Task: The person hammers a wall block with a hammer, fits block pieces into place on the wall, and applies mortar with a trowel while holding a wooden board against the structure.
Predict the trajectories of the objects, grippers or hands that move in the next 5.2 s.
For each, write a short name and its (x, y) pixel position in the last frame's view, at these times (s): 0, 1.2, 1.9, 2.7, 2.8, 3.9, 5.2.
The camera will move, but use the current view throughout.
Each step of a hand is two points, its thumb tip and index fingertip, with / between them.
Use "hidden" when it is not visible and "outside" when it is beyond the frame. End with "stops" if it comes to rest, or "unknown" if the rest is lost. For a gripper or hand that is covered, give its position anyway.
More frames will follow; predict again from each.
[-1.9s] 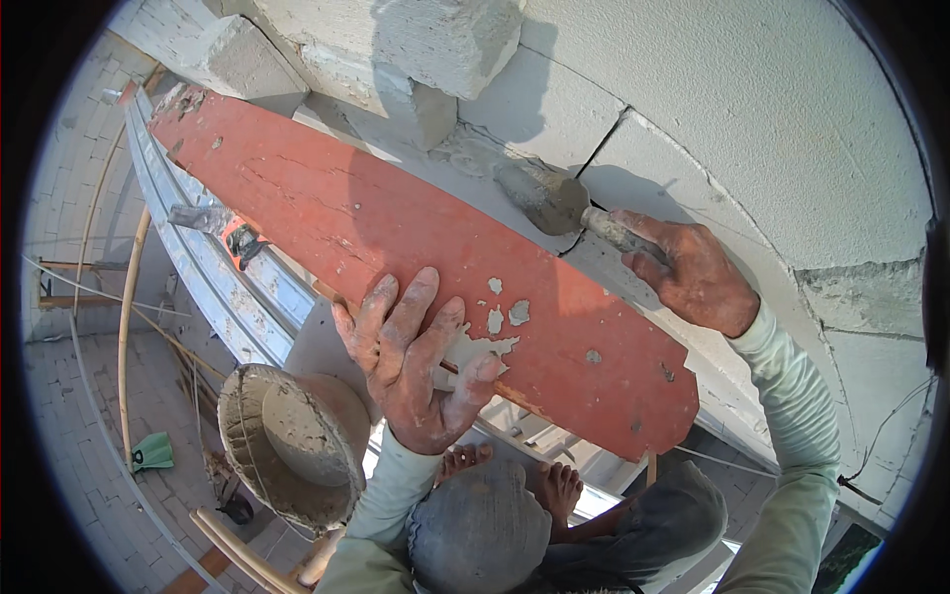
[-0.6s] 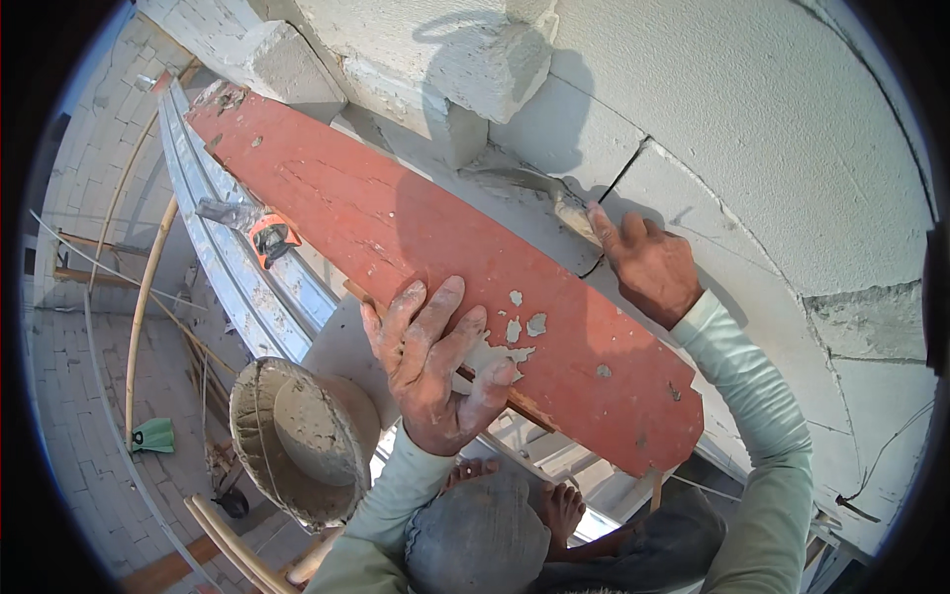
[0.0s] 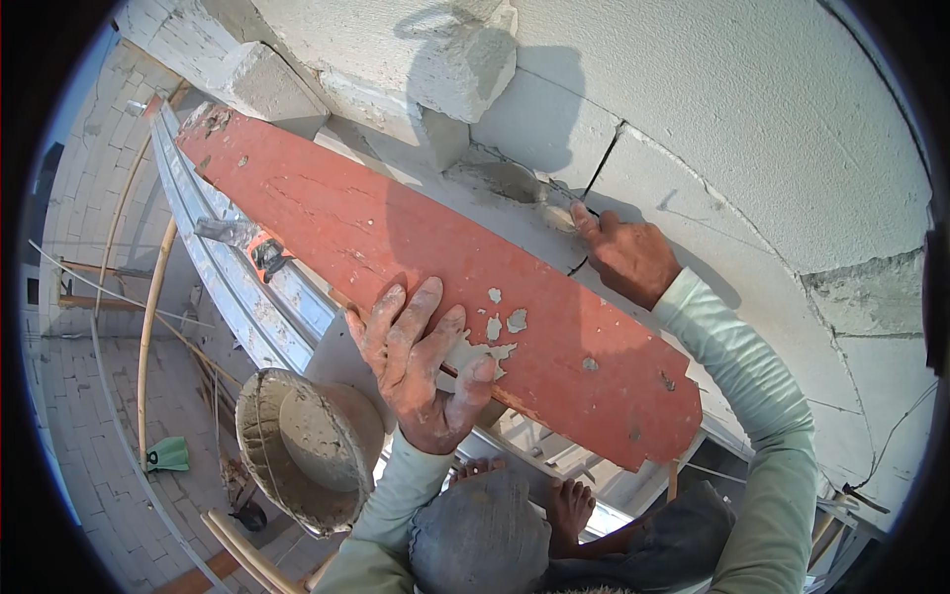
metal mortar trowel with wooden handle: (537, 195) (529, 190) (550, 194) (562, 199) (567, 202) (543, 202) (525, 215)
right hand: (598, 242)/(572, 195) (606, 247)/(572, 193) (618, 231)/(590, 180) (622, 263)/(611, 206) (623, 266)/(607, 214) (609, 263)/(576, 224) (578, 285)/(565, 237)

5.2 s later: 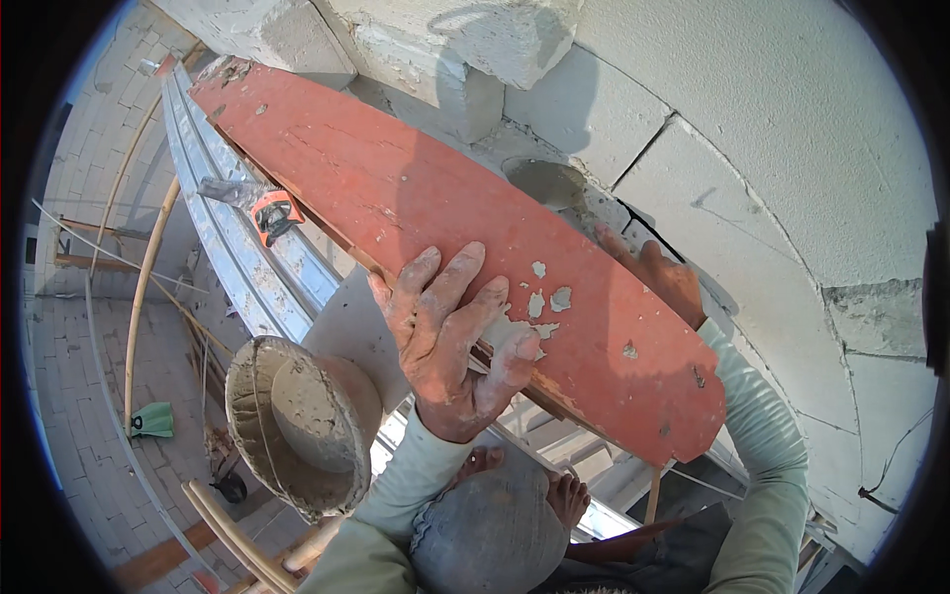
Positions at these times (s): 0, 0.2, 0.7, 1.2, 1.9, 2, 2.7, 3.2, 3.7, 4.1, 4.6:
metal mortar trowel with wooden handle: (567, 195) (557, 178) (579, 200) (565, 161) (576, 180) (579, 176) (555, 164) (590, 197) (579, 194) (571, 192) (566, 193)
left hand: (532, 332)/(502, 290) (527, 323)/(496, 280) (526, 328)/(493, 282) (516, 325)/(493, 281) (527, 329)/(498, 283) (527, 330)/(496, 284) (514, 322)/(490, 278) (513, 323)/(491, 280) (523, 324)/(497, 282) stops
right hand: (613, 274)/(606, 223) (605, 259)/(595, 207) (619, 282)/(611, 227) (614, 243)/(596, 196) (610, 264)/(607, 208) (616, 267)/(611, 210) (578, 239)/(579, 191) (621, 275)/(618, 229) (615, 278)/(615, 225) (613, 268)/(604, 220) (614, 263)/(601, 222)

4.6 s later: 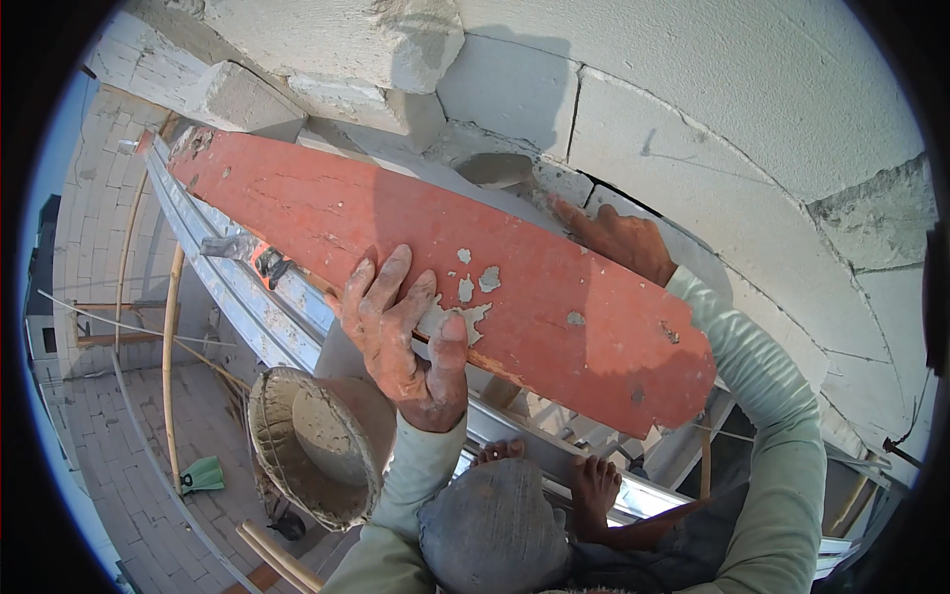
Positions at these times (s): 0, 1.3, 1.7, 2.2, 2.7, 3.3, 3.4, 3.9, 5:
metal mortar trowel with wooden handle: (518, 177) hidden (525, 174) (502, 166) (503, 157) (493, 161) (493, 166) (515, 158) (539, 160)
left hand: (463, 311)/(437, 276) (457, 314)/(428, 277) (458, 317)/(429, 277) (463, 311)/(434, 276) (449, 301)/(437, 273) (454, 307)/(438, 279) (446, 308)/(430, 276) (443, 306)/(429, 273) (445, 315)/(427, 275)
right hand: (584, 233)/(559, 195) (543, 250)/(529, 207) (577, 223)/(562, 179) (556, 237)/(549, 184) (564, 210)/(539, 174) (554, 220)/(534, 180) (553, 227)/(534, 186) (567, 227)/(547, 184) (572, 225)/(562, 183)

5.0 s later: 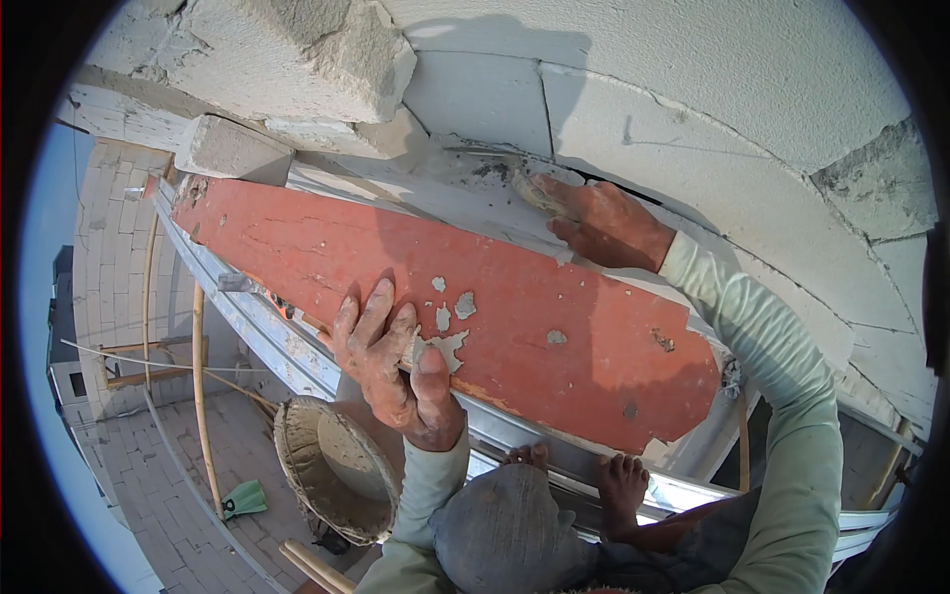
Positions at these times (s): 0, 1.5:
metal mortar trowel with wooden handle: (514, 169) (603, 205)
right hand: (556, 232)/(541, 189) (664, 266)/(640, 213)

